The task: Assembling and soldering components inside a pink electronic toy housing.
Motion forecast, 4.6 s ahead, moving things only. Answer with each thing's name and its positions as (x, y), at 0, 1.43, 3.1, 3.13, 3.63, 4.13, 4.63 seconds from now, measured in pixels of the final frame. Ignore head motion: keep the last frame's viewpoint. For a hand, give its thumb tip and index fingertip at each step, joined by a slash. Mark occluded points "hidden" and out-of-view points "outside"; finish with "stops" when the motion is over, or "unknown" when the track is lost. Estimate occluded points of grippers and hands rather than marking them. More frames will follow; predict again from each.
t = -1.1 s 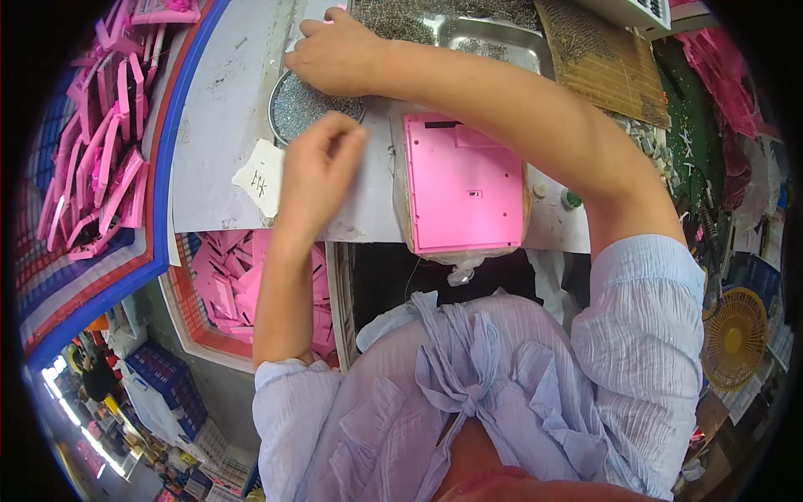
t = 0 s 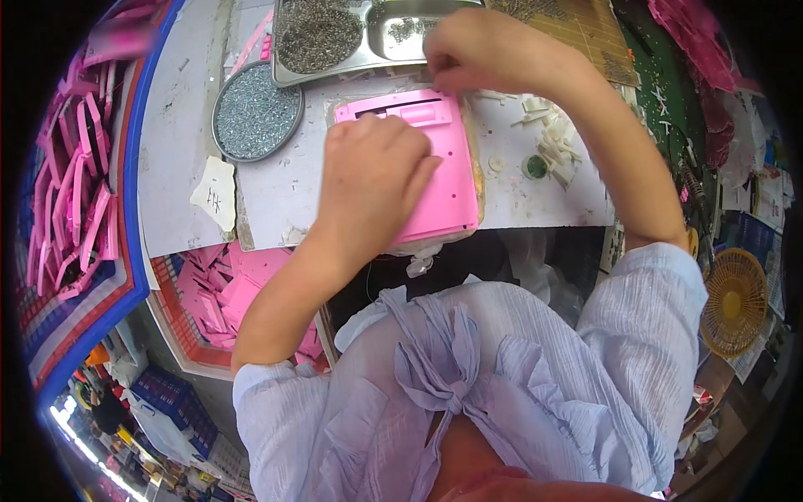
gray electric screwdriver: hidden hidden (643, 63) (640, 74) (632, 115) (617, 242) (610, 268)
left hand: (428, 158)/(412, 154) (362, 101)/(353, 101) (325, 146)/(317, 140) (363, 170)/(355, 159) (444, 196)/(438, 177) (365, 164)/(352, 181) (409, 205)/(392, 200)
right hand: (448, 85)/(455, 74) (462, 205)/(455, 183) (618, 86)/(573, 32) (633, 110)/(583, 47) (642, 200)/(599, 136) (579, 308)/(556, 239) (556, 299)/(548, 255)

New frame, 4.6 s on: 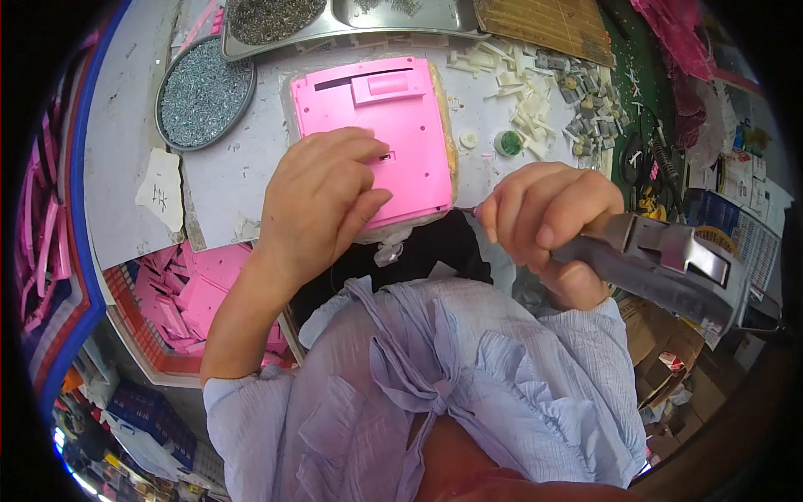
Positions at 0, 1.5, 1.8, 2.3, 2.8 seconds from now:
gray electric screwdriver: (621, 255) (582, 172) (640, 59) outside outside
left hand: (376, 186)/(358, 182) (385, 201)/(366, 201) (382, 210)/(361, 207) (380, 219)/(359, 209) (393, 207)/(377, 196)
right hand: (565, 289)/(552, 240) (458, 173)/(473, 160) (588, 114)/(564, 68) (565, 10)/(524, 8) outside

